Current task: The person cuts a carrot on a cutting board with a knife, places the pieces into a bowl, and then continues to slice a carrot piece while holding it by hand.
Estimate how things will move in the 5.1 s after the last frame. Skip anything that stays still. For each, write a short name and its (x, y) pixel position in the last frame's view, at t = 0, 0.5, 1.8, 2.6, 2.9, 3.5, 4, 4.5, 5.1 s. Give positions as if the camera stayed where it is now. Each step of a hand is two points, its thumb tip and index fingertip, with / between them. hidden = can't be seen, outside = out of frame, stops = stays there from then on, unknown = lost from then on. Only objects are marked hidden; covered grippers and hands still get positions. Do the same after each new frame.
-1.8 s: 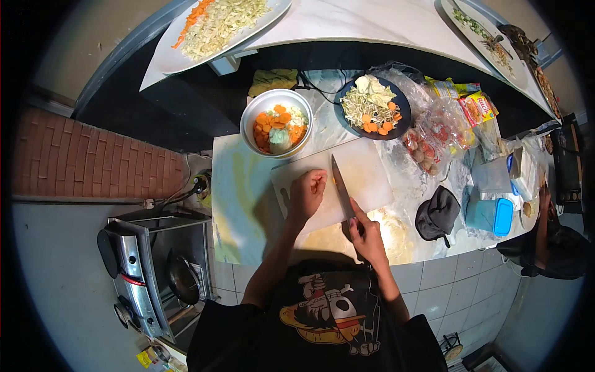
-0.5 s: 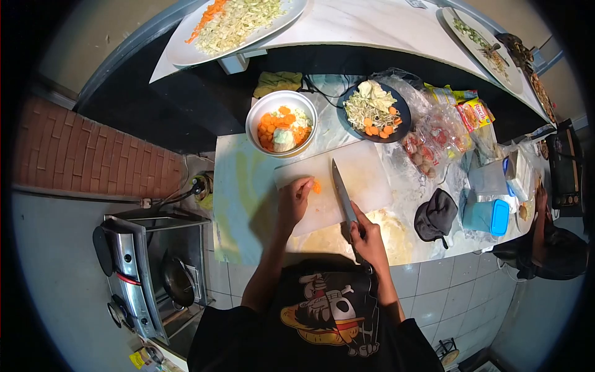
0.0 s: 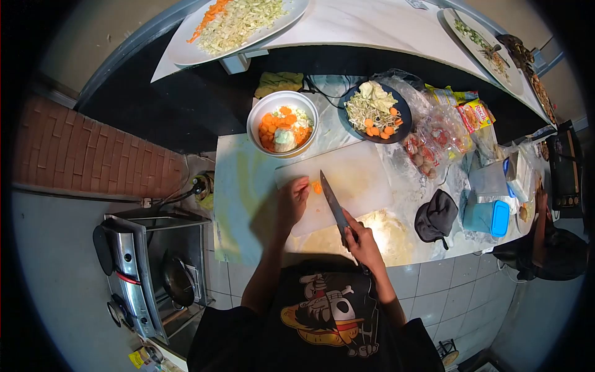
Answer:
kitchen knife: (335, 206) (329, 207) (314, 135) (321, 134) (338, 143) (362, 169) (347, 197) (341, 197) (338, 196)
left hand: (307, 184)/(306, 176) (312, 188)/(310, 177) (283, 119)/(286, 113) (288, 117)/(285, 108) (282, 108)/(281, 102) (275, 102)/(275, 100) (320, 180)/(326, 172) (322, 179)/(324, 176) (327, 187)/(328, 178)
right hand: (348, 227)/(345, 206) (341, 228)/(337, 207) (342, 172)/(330, 139) (347, 172)/(335, 142) (360, 180)/(351, 153) (378, 203)/(375, 178) (359, 222)/(359, 195) (348, 225)/(349, 195) (346, 227)/(346, 193)

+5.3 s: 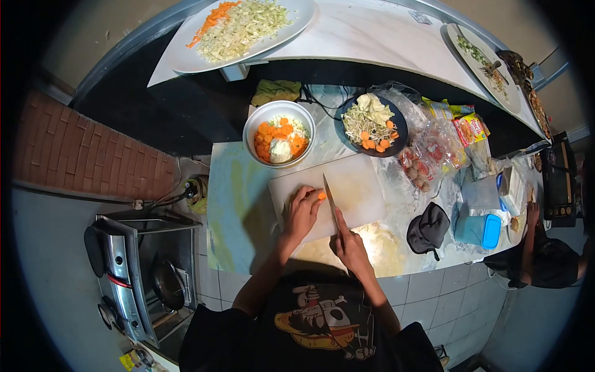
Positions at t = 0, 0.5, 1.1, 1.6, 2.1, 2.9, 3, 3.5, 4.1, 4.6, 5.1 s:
kitchen knife: (332, 206) (336, 205) (343, 199) (347, 199) (346, 201) (346, 209) (345, 209) (351, 204) (353, 210) (346, 208) (354, 197)
small carrot piece: (322, 196) (325, 199) (334, 211) (339, 216) (339, 220) (343, 231) (344, 232) (348, 231) (348, 235) (345, 237) (352, 228)
left hand: (320, 199)/(321, 189) (324, 197)/(324, 193) (326, 205)/(333, 201) (332, 212)/(339, 205) (332, 216)/(338, 209) (338, 227)/(340, 219) (338, 228)/(340, 221) (344, 227)/(346, 215) (340, 230)/(340, 222) (339, 228)/(339, 224) (348, 221)/(350, 215)
right hand: (340, 239)/(341, 207) (344, 236)/(346, 207) (347, 240)/(355, 207) (350, 240)/(359, 208) (347, 242)/(357, 210) (350, 250)/(356, 219) (351, 252)/(357, 220) (352, 249)/(361, 219) (351, 251)/(363, 224) (349, 254)/(357, 222) (357, 245)/(368, 208)

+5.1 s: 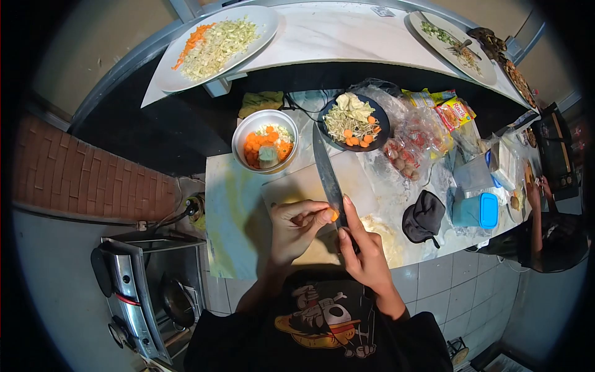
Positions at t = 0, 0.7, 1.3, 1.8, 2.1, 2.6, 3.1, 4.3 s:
kitchen knife: (331, 186) (328, 187) (326, 188) (326, 188) (323, 194) (318, 194) (320, 190) (310, 193)
small carrot piece: (334, 216) (332, 217) (323, 208) (324, 208) (327, 214) (318, 210) (320, 206) (309, 210)
left hand: (329, 210)/(331, 204) (327, 213)/(330, 205) (317, 209)/(324, 204) (320, 209)/(320, 197) (323, 209)/(326, 204) (313, 208)/(321, 203) (313, 206)/(319, 199) (299, 210)/(307, 202)
right hand: (342, 233)/(345, 194) (340, 237)/(344, 196) (335, 240)/(341, 202) (337, 237)/(340, 199) (343, 242)/(342, 202) (338, 244)/(337, 206) (334, 236)/(334, 199) (324, 239)/(322, 203)

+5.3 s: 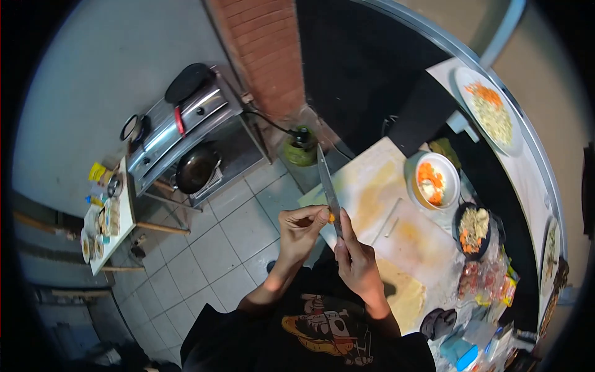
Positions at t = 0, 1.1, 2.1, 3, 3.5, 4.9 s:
kitchen knife: (330, 195) (151, 219) (171, 217) (192, 211) (228, 202) (330, 208)
small carrot piece: (331, 218) (166, 231) (185, 233) (210, 229) (227, 226) (330, 215)
left hand: (330, 211)/(333, 206) (161, 231)/(166, 228) (180, 229)/(185, 223) (202, 227)/(205, 219) (218, 223)/(227, 216) (325, 208)/(325, 202)
right hand: (340, 240)/(344, 208) (167, 246)/(155, 224) (194, 251)/(175, 224) (213, 245)/(199, 217) (240, 244)/(237, 207) (349, 250)/(349, 213)

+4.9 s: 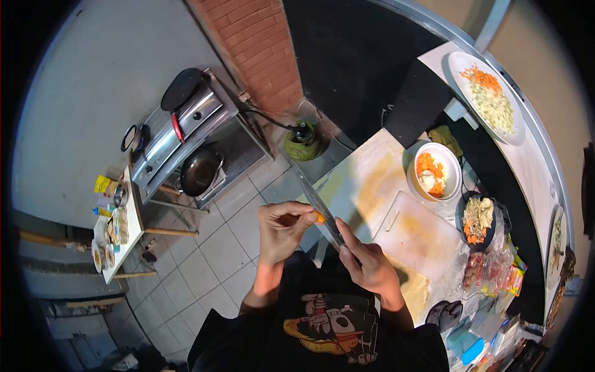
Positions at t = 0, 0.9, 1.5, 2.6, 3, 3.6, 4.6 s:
kitchen knife: (321, 210) (154, 225) (131, 201) (117, 143) (121, 143) stops
small carrot piece: (320, 219) (151, 234) (132, 205) (118, 147) stops
left hand: (314, 211)/(315, 206) (147, 231)/(150, 230) (130, 206)/(132, 202) (116, 147)/(117, 145) stops
right hand: (343, 251)/(339, 216) (177, 247)/(158, 228) (145, 209)/(133, 197) (123, 151)/(118, 141) (126, 151)/(122, 140) stops

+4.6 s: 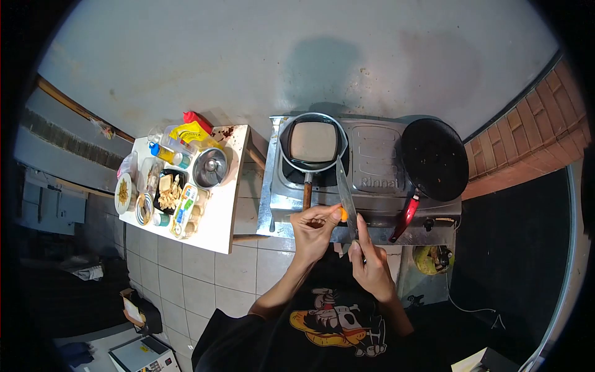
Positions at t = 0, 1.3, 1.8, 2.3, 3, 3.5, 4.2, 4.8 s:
kitchen knife: (347, 203) (346, 212) (345, 210) (349, 206) (346, 207) (345, 204) (348, 203) (358, 212)
small carrot piece: (344, 215) (342, 229) (341, 226) (347, 230) (347, 231) (348, 231) (350, 229) (358, 237)
left hand: (339, 211)/(339, 202) (336, 223)/(340, 216) (338, 224)/(341, 215) (342, 226)/(345, 217) (343, 229)/(343, 217) (343, 230)/(345, 222) (344, 226)/(349, 222) (355, 236)/(361, 231)
right hand: (352, 244)/(358, 214) (350, 248)/(358, 225) (349, 251)/(356, 226) (351, 249)/(359, 222) (351, 248)/(359, 220) (348, 246)/(358, 217) (350, 245)/(360, 217) (359, 254)/(371, 227)

